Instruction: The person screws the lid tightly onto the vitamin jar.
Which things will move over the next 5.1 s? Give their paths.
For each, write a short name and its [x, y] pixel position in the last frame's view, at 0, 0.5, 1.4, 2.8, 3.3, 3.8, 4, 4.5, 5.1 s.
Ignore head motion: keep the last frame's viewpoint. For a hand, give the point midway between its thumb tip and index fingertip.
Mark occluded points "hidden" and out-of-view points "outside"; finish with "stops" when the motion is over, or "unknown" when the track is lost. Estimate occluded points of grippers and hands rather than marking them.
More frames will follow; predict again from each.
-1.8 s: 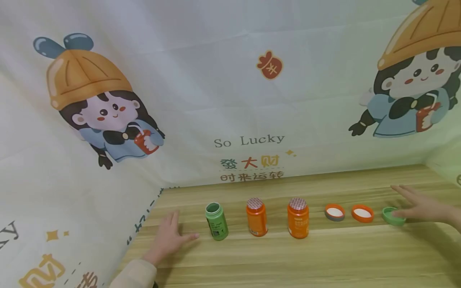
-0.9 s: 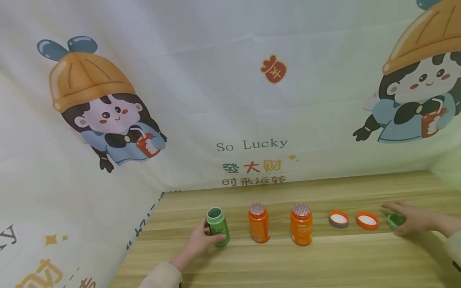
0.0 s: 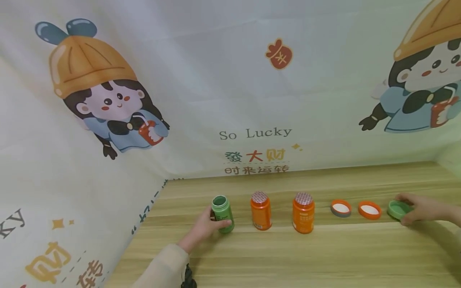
green jar: [223, 214] [230, 219] [259, 230] [276, 240] [276, 243] stops
green lid: [399, 210] [365, 182] [287, 202] [284, 217] [275, 224] stops
left hand: [222, 209] [228, 214] [256, 222] [272, 232] [272, 232] [272, 232] [272, 232] [272, 232] [268, 232]
right hand: [379, 205] [346, 180] [276, 198] [272, 212] [262, 220] [262, 221] [263, 221] [263, 220] [264, 217]

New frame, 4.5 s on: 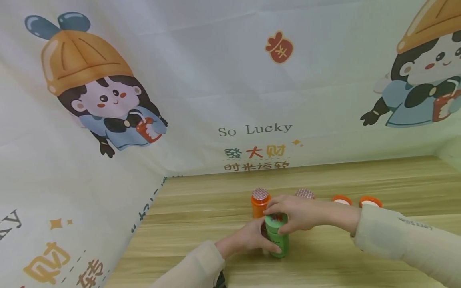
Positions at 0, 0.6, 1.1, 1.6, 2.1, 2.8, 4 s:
right hand: [264, 217] [264, 214] [263, 215] [263, 214] [262, 216] [263, 206] [266, 214]

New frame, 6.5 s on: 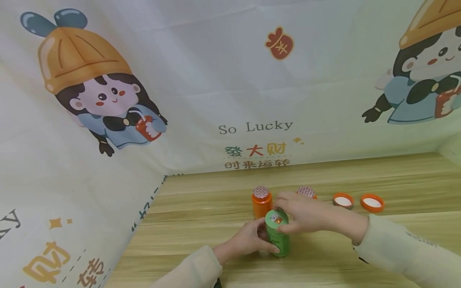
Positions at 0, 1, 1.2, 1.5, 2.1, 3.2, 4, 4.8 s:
green jar: [279, 240] [278, 240] [279, 239] [278, 240] [278, 240] [279, 240] [278, 240] [267, 233]
green lid: [277, 219] [276, 219] [277, 219] [276, 219] [276, 219] [276, 219] [275, 219] [262, 214]
left hand: [270, 229] [270, 229] [270, 229] [270, 229] [271, 230] [271, 229] [271, 229] [259, 225]
right hand: [267, 215] [265, 213] [266, 214] [265, 215] [265, 219] [266, 215] [266, 215] [278, 201]

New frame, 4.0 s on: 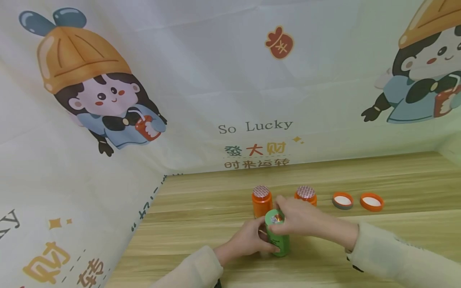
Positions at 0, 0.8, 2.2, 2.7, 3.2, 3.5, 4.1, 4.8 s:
green jar: [278, 239] [268, 233] [222, 214] stops
green lid: [275, 218] [262, 214] [219, 198] stops
orange vitamin jar: [262, 202] [262, 202] [262, 202] [262, 202] [264, 204] [263, 205] [272, 213] [284, 233]
orange lid: [372, 202] [372, 202] [372, 202] [372, 202] [373, 201] [372, 201] [358, 201] [337, 200]
left hand: [271, 229] [259, 224] [216, 183] [250, 194] [257, 201] [258, 202] [268, 213] [278, 229]
right hand: [266, 214] [278, 200] [354, 196] stops

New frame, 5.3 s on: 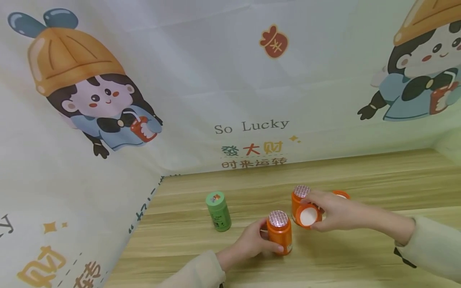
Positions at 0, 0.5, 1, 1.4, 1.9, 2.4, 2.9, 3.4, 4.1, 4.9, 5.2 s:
orange lid: [308, 216] [300, 214] [287, 213] [281, 217] stops
right hand: [296, 211] [287, 208] [274, 210] [266, 213] [263, 214] [265, 210] [272, 210] [271, 214] [273, 204] [271, 210] [269, 213]

